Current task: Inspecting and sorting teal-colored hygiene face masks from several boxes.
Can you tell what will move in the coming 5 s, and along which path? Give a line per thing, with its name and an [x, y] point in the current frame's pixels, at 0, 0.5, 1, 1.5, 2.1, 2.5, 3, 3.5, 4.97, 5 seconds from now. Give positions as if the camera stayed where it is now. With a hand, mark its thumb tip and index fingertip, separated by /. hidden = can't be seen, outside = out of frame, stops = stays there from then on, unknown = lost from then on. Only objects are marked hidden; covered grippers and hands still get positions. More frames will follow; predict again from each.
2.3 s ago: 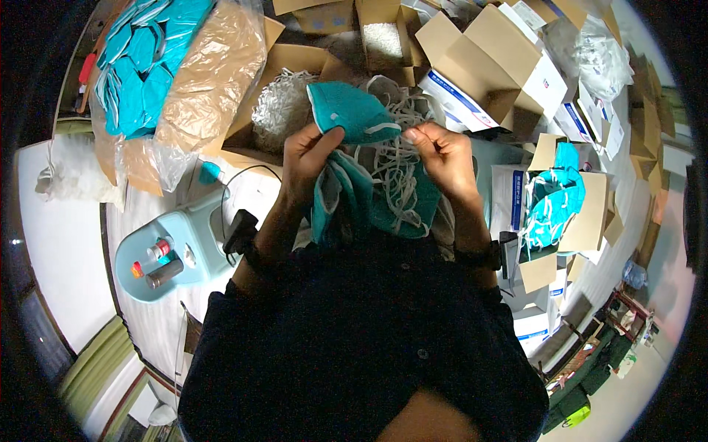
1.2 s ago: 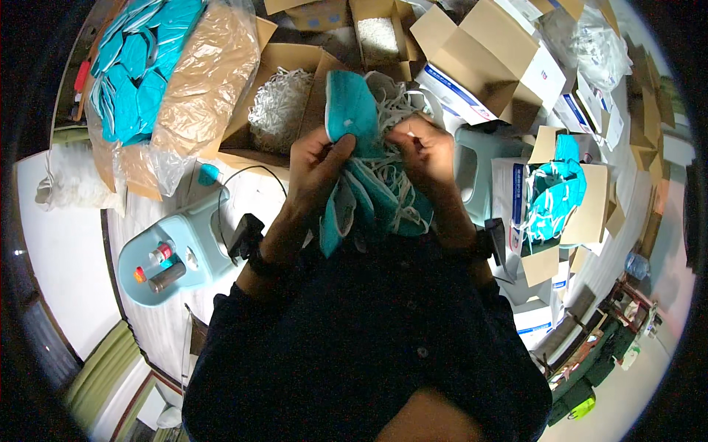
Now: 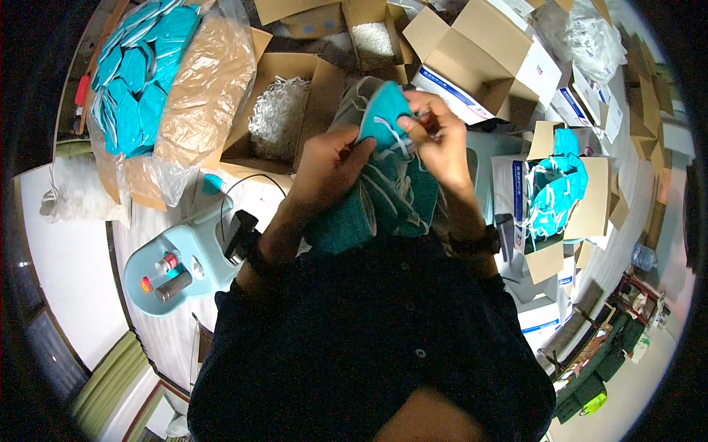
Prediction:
bunch of teal face masks: [348, 214] [355, 212] [347, 201] [272, 159] [297, 190] [315, 206] [339, 230] [337, 211] [361, 209] [357, 209]
teal face mask: [385, 117] [376, 126] [357, 115] [260, 85] hidden hidden hidden hidden hidden hidden
teal face mask: [415, 188] [415, 188] [415, 188] [415, 188] [412, 188] [429, 158] [432, 142] [422, 159] [356, 132] [355, 129]
white elastic mask strap: [392, 133] [387, 122] [407, 124] [426, 127] hidden hidden hidden hidden hidden hidden
left hand: [374, 147]/[368, 148] [368, 155]/[358, 158] [350, 140]/[350, 143] [246, 110]/[249, 114] [287, 131]/[294, 152] [331, 157]/[335, 162] [392, 191]/[388, 183] [360, 147]/[354, 161] [359, 153]/[359, 159] [355, 150]/[359, 157]
right hand: [407, 121]/[410, 106] [392, 125]/[396, 122] [385, 140]/[380, 123] [433, 131]/[430, 126] [437, 176]/[432, 170] [459, 147]/[457, 143] [465, 121]/[462, 116] [433, 133]/[429, 130] [414, 133]/[414, 134] [420, 131]/[419, 132]

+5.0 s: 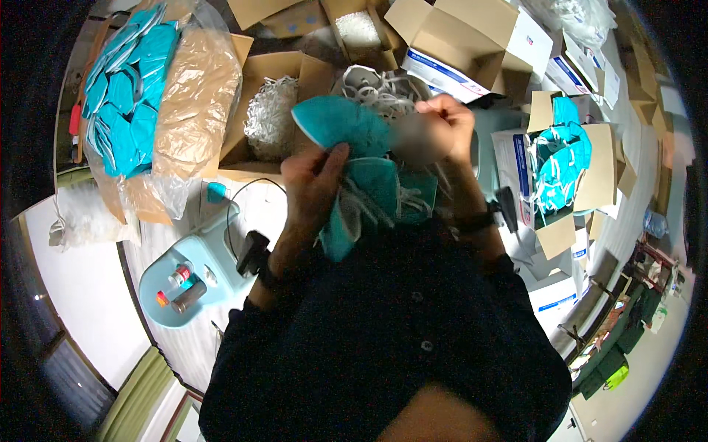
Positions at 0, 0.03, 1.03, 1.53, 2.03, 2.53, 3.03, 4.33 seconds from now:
bunch of teal face masks: [357, 202] [353, 203] [359, 206] [351, 182] [336, 186] [252, 170] [291, 191] [353, 228]
teal face mask: [343, 125] [342, 122] [369, 119] [333, 91] [319, 104] [219, 105] hidden hidden
teal face mask: [416, 199] [416, 199] [416, 199] [416, 199] [416, 199] [416, 199] [399, 207] [379, 146]
left hand: [348, 146]/[350, 151] [343, 143]/[349, 149] [356, 148]/[347, 151] [329, 127]/[327, 117] [312, 132]/[308, 134] [225, 133]/[225, 134] [274, 142]/[285, 154] [364, 170]/[371, 167]
right hand: [404, 118]/[404, 120] [411, 116]/[409, 117] [405, 110]/[405, 111] [369, 142]/[359, 129] [397, 124]/[399, 128] [446, 120]/[444, 122] [414, 201]/[396, 192] [414, 124]/[415, 117]

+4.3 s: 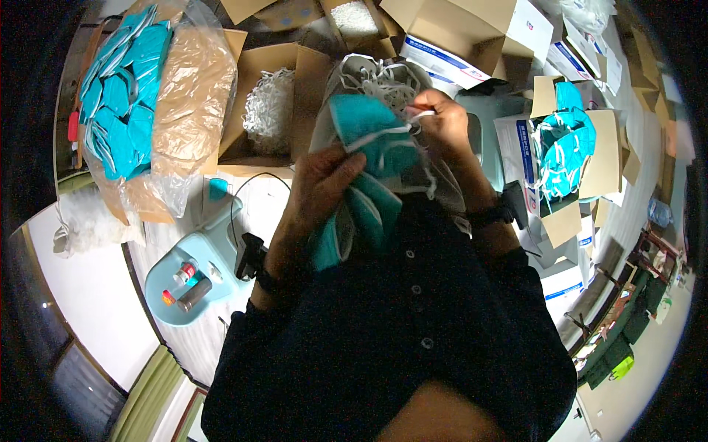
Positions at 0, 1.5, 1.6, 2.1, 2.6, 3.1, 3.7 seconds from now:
bunch of teal face masks: [354, 219] [353, 229] [349, 224] [326, 212] [360, 228] [356, 221] [306, 190]
teal face mask: [374, 133] [400, 116] [377, 112] [345, 154] [372, 159] [368, 149] [347, 118]
left hand: [362, 159]/[369, 155] [381, 172]/[382, 183] [374, 160]/[382, 181] [342, 143]/[355, 151] [379, 164]/[377, 173] [371, 168]/[362, 170] [310, 109]/[321, 112]
right hand: [413, 109]/[414, 102] [426, 101]/[429, 95] [426, 109]/[432, 103] [389, 171]/[388, 155] [401, 110]/[401, 112] [369, 115]/[371, 120] [391, 98]/[383, 91]

